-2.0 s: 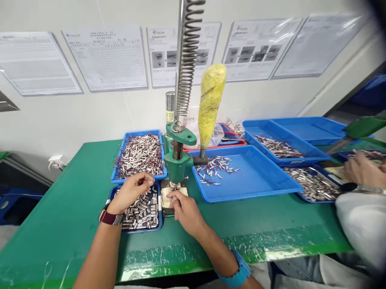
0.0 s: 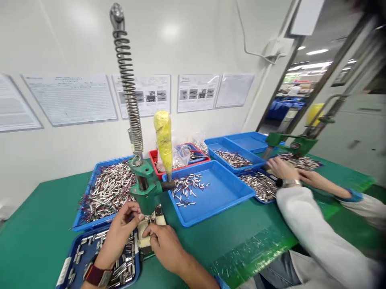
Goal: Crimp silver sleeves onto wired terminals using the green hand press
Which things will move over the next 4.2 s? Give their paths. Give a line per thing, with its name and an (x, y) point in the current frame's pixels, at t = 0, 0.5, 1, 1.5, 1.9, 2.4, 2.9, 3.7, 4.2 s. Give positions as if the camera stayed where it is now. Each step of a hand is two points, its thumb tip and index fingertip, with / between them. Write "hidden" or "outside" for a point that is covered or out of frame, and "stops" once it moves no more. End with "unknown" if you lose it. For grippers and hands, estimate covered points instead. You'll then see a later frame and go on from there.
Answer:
yellow-wrapped press lever: (164, 140) (164, 140) (164, 140) (174, 154) (163, 141) stops
silver sleeve: (139, 214) (146, 218) (145, 221) (147, 221) (146, 217) hidden hidden hidden hidden
wired terminal: hidden hidden hidden hidden hidden (179, 195) (182, 206) (162, 220) (149, 225)
left hand: (143, 215)/(140, 211) (148, 215)/(147, 205) (147, 219)/(147, 209) (148, 219)/(150, 208) (140, 206)/(144, 200) (120, 233)/(129, 231) (121, 237)/(127, 235) (134, 210)/(134, 211) (139, 213)/(138, 211)
right hand: (154, 238)/(141, 237) (153, 238)/(140, 239) (181, 148)/(179, 141) (185, 141)/(163, 145) (187, 200)/(181, 200) (182, 196)/(181, 197) (178, 193)/(178, 190) (168, 216)/(162, 217) (155, 237)/(145, 240)

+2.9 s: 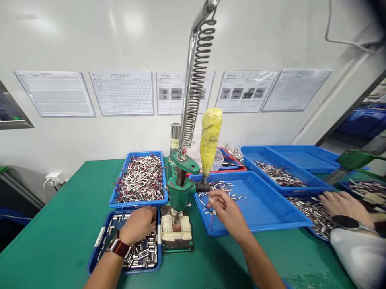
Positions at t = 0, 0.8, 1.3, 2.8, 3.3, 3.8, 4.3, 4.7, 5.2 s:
wired terminal: (212, 210) (191, 218) (175, 219) (176, 223) (178, 220) hidden hidden hidden hidden
silver sleeve: hidden (166, 203) (171, 207) (175, 214) (176, 212) hidden hidden hidden hidden
wired terminal: hidden hidden hidden hidden hidden hidden (217, 188) (180, 221) (175, 219)
silver sleeve: hidden hidden hidden hidden hidden hidden hidden (156, 213) (164, 203)
left hand: (148, 221)/(153, 222) (165, 200)/(165, 202) (169, 204)/(168, 202) (178, 216)/(176, 202) (177, 213)/(178, 204) (149, 186)/(145, 178) (150, 226)/(154, 226) (157, 220)/(157, 219) (164, 202)/(164, 199)
right hand: (210, 196)/(208, 192) (198, 216)/(191, 216) (180, 232)/(170, 231) (206, 99)/(202, 115) (226, 154)/(212, 150) (215, 208)/(216, 209) (217, 188)/(217, 186) (181, 222)/(175, 221) (179, 233)/(168, 233)

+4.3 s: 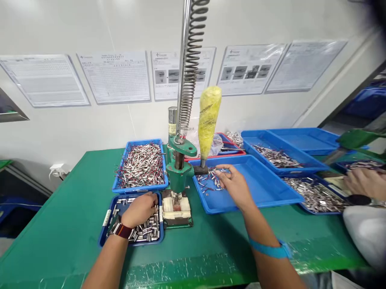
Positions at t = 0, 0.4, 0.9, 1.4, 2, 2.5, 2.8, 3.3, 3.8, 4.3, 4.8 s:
wired terminal: (216, 172) (181, 203) (175, 201) (174, 203) (177, 203) (174, 206) (173, 204) (177, 203) hidden hidden hidden
silver sleeve: hidden (157, 196) (165, 187) (169, 191) (176, 196) (173, 198) (172, 196) (176, 196) hidden hidden hidden
wired terminal: hidden hidden hidden hidden hidden hidden hidden hidden hidden (222, 175) (175, 204)
left hand: (153, 208)/(156, 208) (159, 203)/(159, 202) (165, 186)/(164, 184) (169, 191)/(169, 188) (178, 193)/(175, 185) (178, 197)/(175, 192) (179, 201)/(177, 188) (177, 196)/(178, 190) (154, 173)/(150, 165) (147, 206)/(150, 209) (147, 208)/(148, 211)
right hand: (215, 172)/(216, 170) (181, 203)/(175, 203) (180, 213)/(170, 213) (180, 214)/(170, 214) (179, 215)/(169, 214) (197, 192)/(191, 192) (217, 82)/(203, 92) (212, 157)/(209, 157) (220, 191)/(219, 191) (220, 176)/(221, 176) (179, 204)/(172, 204)

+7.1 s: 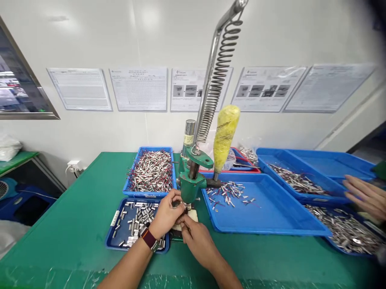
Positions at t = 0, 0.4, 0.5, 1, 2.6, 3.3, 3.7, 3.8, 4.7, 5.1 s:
yellow-wrapped press lever: (225, 136) (225, 136) (222, 136) (225, 135) (225, 135) (225, 135) (225, 135) (225, 135) (224, 137) (262, 166)
wired terminal: hidden hidden hidden hidden (202, 207) (184, 211) (184, 211) (184, 211) (185, 217) (184, 215)
silver sleeve: hidden hidden hidden hidden hidden (177, 198) (180, 199) (182, 203) (185, 209) (184, 207)
left hand: (187, 203)/(186, 199) (188, 209)/(186, 196) (188, 212)/(187, 192) (188, 206)/(187, 198) unknown
right hand: (184, 227)/(176, 227) (241, 141)/(234, 137) (240, 99)/(219, 108) (229, 169)/(226, 168) (210, 208)/(203, 206) (188, 223)/(177, 220) (188, 226)/(177, 223) (187, 226)/(176, 222) (239, 125)/(232, 121) (296, 130)/(263, 161)

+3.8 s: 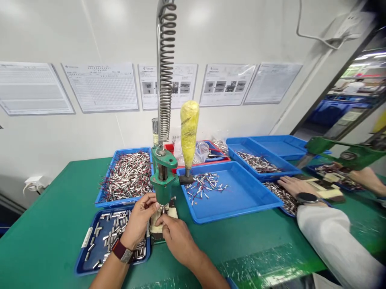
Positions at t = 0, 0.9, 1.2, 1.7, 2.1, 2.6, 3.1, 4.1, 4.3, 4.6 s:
yellow-wrapped press lever: (189, 132) (188, 134) (206, 164) (189, 134) stops
wired terminal: (163, 213) (162, 220) (161, 218) (161, 217) (129, 191) hidden hidden hidden hidden hidden
silver sleeve: (158, 206) (161, 211) (161, 209) (161, 208) (130, 188) hidden hidden hidden hidden hidden
wired terminal: hidden hidden hidden hidden (208, 192) (209, 187) (223, 182) (162, 212) stops
silver sleeve: hidden hidden hidden hidden hidden hidden (141, 215) (155, 200) (153, 202) (159, 207)
left hand: (161, 203)/(161, 197) (165, 212)/(164, 195) (165, 212)/(165, 202) (166, 210)/(165, 208) (130, 193)/(133, 192) (133, 217)/(139, 214) (141, 215)/(144, 215) (155, 201)/(157, 195) (152, 198)/(154, 196) (162, 204)/(161, 195)
right hand: (167, 227)/(156, 226) (197, 121)/(192, 118) (230, 124)/(206, 159) (209, 189)/(210, 186) (208, 194)/(208, 194) (209, 186)/(207, 185) (222, 178)/(219, 175) (166, 216)/(160, 216) (168, 223)/(159, 224) (168, 228)/(158, 228)

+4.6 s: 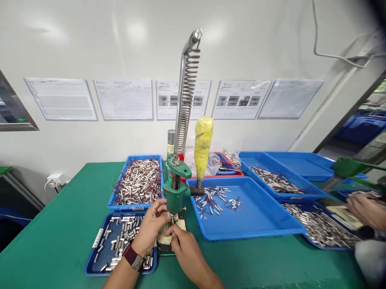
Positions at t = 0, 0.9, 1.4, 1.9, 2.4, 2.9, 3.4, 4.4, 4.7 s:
yellow-wrapped press lever: (203, 147) (211, 149) (203, 145) (203, 145) (203, 145) (203, 145) (203, 145) (203, 145) (207, 147)
wired terminal: hidden hidden hidden (208, 202) (216, 191) (180, 223) (171, 222) (170, 227) (171, 226)
silver sleeve: hidden hidden hidden hidden hidden (154, 219) (164, 210) (169, 219) (170, 218)
left hand: (172, 212)/(171, 204) (175, 219)/(177, 206) (176, 215)/(176, 205) (151, 191)/(147, 180) (149, 224)/(154, 223) (150, 225)/(154, 225) (163, 207)/(163, 206) (174, 220)/(173, 206) (174, 220)/(174, 209)
right hand: (176, 239)/(166, 237) (222, 116)/(205, 134) (218, 185)/(214, 183) (217, 208)/(209, 204) (216, 191)/(215, 191) (185, 224)/(180, 222) (175, 236)/(165, 235) (206, 190)/(202, 186) (219, 112)/(207, 129)

